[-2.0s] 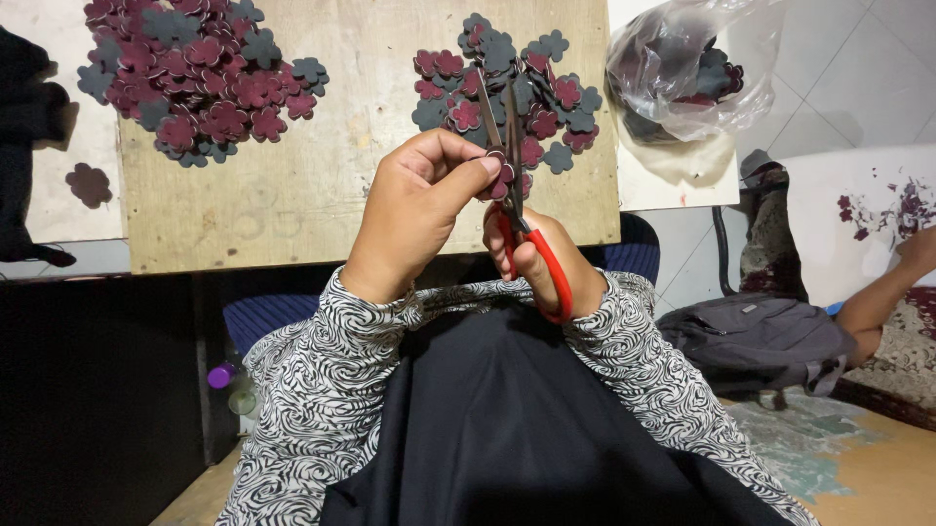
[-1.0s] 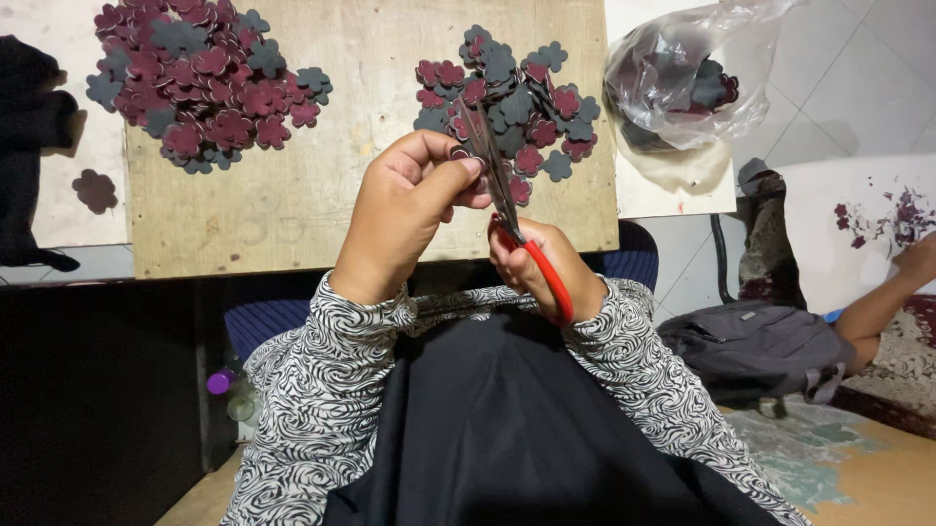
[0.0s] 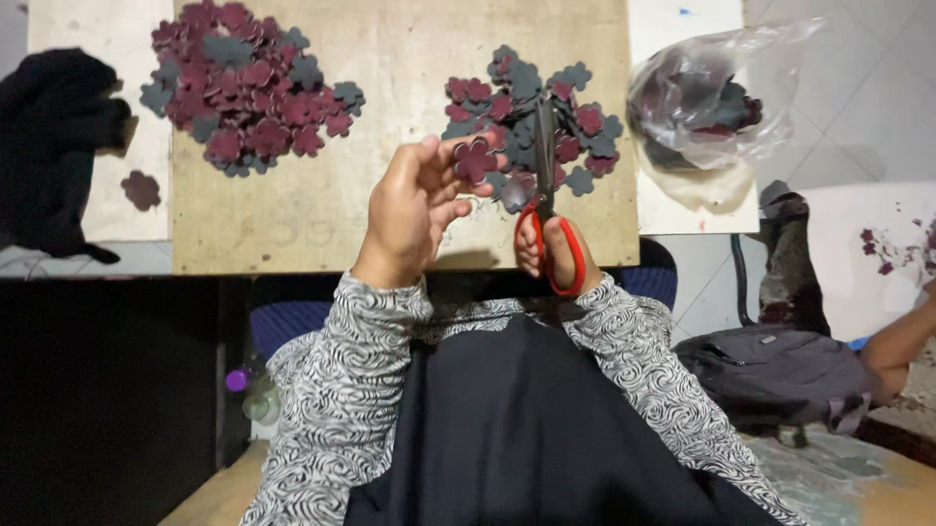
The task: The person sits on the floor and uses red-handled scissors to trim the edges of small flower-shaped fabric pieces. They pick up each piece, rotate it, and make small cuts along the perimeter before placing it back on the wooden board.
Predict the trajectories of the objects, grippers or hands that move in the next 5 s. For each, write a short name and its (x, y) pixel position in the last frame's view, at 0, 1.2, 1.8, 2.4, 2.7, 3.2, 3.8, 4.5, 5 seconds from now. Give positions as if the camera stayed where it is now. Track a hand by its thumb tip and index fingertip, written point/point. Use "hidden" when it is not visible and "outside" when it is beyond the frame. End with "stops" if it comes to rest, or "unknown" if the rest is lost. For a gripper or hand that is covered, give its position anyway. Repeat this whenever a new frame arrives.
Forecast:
red-handled scissors: (546, 197) (580, 181) (595, 166) (585, 174) (582, 175) stops
maroon fabric flower: (474, 159) (466, 149) (467, 151) (462, 153) (460, 155) (455, 155) stops
left hand: (431, 139)/(490, 140) (436, 149)/(469, 131) (455, 161)/(472, 132) (457, 164)/(467, 134) (454, 166)/(464, 137) (449, 163)/(459, 137) stops
right hand: (560, 218)/(538, 244) (572, 196)/(549, 215) (564, 179)/(549, 188) (549, 183)/(538, 201) (545, 183)/(533, 200) (538, 182)/(528, 195) stops

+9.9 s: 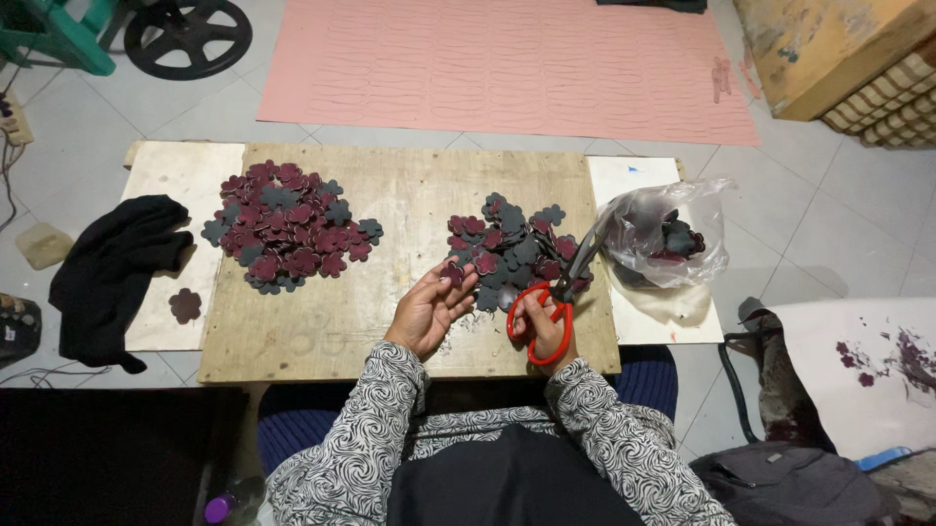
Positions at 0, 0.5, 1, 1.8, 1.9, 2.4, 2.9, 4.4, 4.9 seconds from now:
red-handled scissors: (562, 291) (561, 290) (562, 290) (562, 291) (563, 293) (582, 246) (645, 211) (530, 301) (529, 295)
maroon fabric flower: (452, 272) (451, 272) (453, 273) (454, 274) (454, 274) (490, 227) (536, 225) (518, 250) (516, 249)
left hand: (444, 280)/(456, 258) (444, 280)/(456, 259) (445, 280)/(457, 259) (445, 281)/(456, 260) (445, 281)/(457, 263) (484, 235)/(492, 220) (531, 237)/(529, 212) (517, 251)/(506, 252) (515, 250)/(506, 251)
right hand: (530, 292)/(520, 308) (531, 291)/(522, 306) (531, 290)/(521, 306) (530, 294)/(521, 312) (532, 296)/(522, 315) (551, 255)/(535, 265) (565, 228)/(575, 220) (516, 332)/(503, 328) (536, 326)/(502, 327)

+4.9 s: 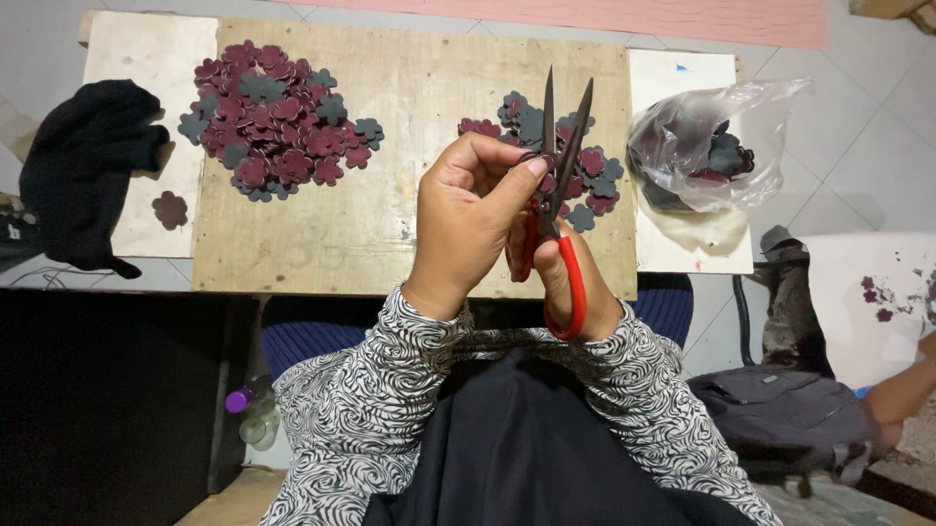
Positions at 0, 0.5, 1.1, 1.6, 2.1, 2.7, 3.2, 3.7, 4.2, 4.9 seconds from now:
red-handled scissors: (547, 218) (546, 220) (545, 219) (543, 220) (543, 221) (541, 222) (536, 225) stops
maroon fabric flower: (537, 164) (539, 164) (535, 166) (527, 167) (517, 164) (511, 158) (503, 154) stops
left hand: (536, 164)/(525, 165) (537, 167)/(525, 168) (532, 169)/(521, 170) (527, 165)/(517, 154) (519, 162)/(501, 130) (511, 160)/(488, 122) (501, 156)/(475, 117) (496, 153)/(462, 112) (495, 153)/(457, 107) (497, 158)/(456, 105)
right hand: (554, 254)/(514, 252) (552, 263)/(503, 250) (558, 256)/(519, 266) (556, 258)/(519, 257) (556, 256)/(518, 256) (552, 255)/(521, 261) (542, 257)/(524, 268) (536, 258)/(524, 272) (534, 257)/(525, 270) (554, 271)/(518, 273)

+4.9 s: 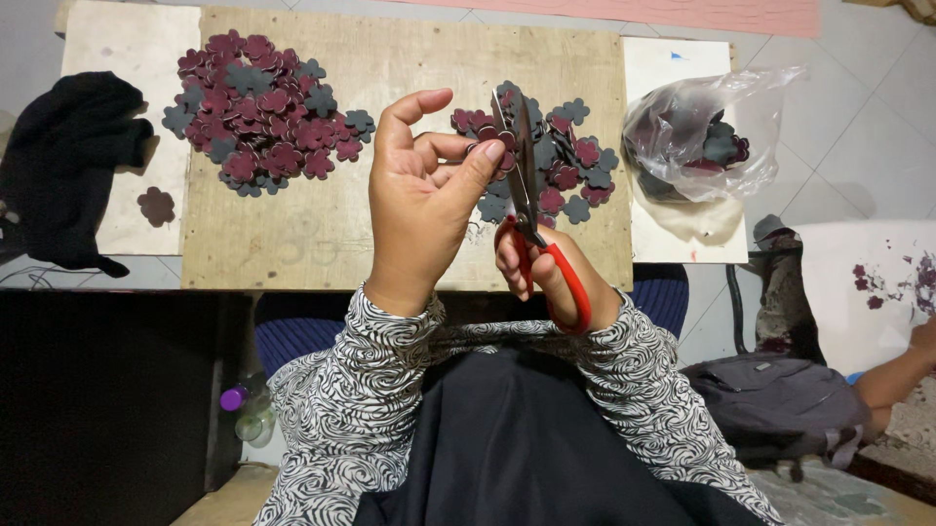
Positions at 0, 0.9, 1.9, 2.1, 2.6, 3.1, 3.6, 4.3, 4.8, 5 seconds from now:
red-handled scissors: (528, 224) (533, 227) (540, 229) (543, 232) (533, 227) (532, 227) (534, 235) (559, 211) (627, 156) (630, 155)
maroon fabric flower: (494, 149) (498, 155) (498, 165) (500, 165) (497, 157) (510, 171) (507, 181) (505, 157) (524, 166) (522, 164)
left hand: (491, 150)/(448, 96) (494, 158)/(455, 102) (500, 166)/(470, 115) (500, 164)/(469, 114) (495, 168)/(446, 95) (507, 181)/(449, 94) (504, 190)/(453, 98) (484, 166)/(460, 109) (486, 168)/(479, 114) (457, 164)/(470, 127)
right hand: (550, 264)/(513, 267) (546, 263)/(526, 271) (543, 265)/(525, 262) (558, 275)/(520, 266) (535, 275)/(499, 222) (537, 271)/(493, 228) (541, 279)/(503, 248) (570, 258)/(516, 229) (545, 175)/(559, 162) (544, 173)/(561, 162)

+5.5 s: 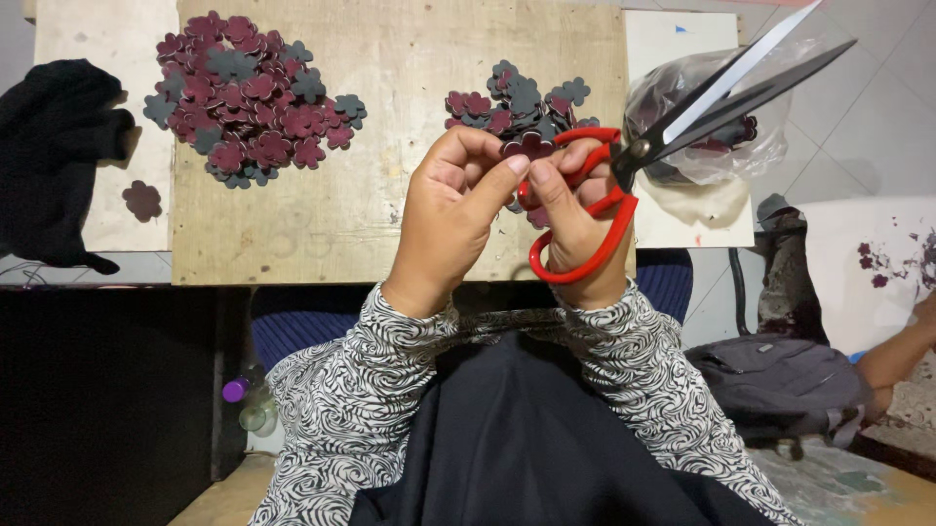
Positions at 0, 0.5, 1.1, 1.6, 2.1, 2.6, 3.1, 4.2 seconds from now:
red-handled scissors: (633, 152) (550, 185) (522, 215) (523, 214) (526, 212) (526, 219) (526, 215) (537, 184)
maroon fabric flower: (528, 152) (487, 146) (481, 156) (480, 155) (479, 160) (489, 163) (497, 167) (485, 129)
left hand: (517, 163)/(509, 156) (489, 149)/(494, 117) (484, 161)/(452, 101) (487, 159)/(452, 101) (482, 166)/(456, 121) (489, 164)/(492, 153) (496, 166)/(493, 158) (450, 135)/(473, 104)
right hand: (542, 170)/(563, 163) (502, 227)/(510, 216) (506, 267)/(496, 239) (521, 254)/(505, 240) (531, 254)/(517, 250) (529, 269)/(504, 243) (526, 261)/(504, 244) (558, 210)/(514, 232)

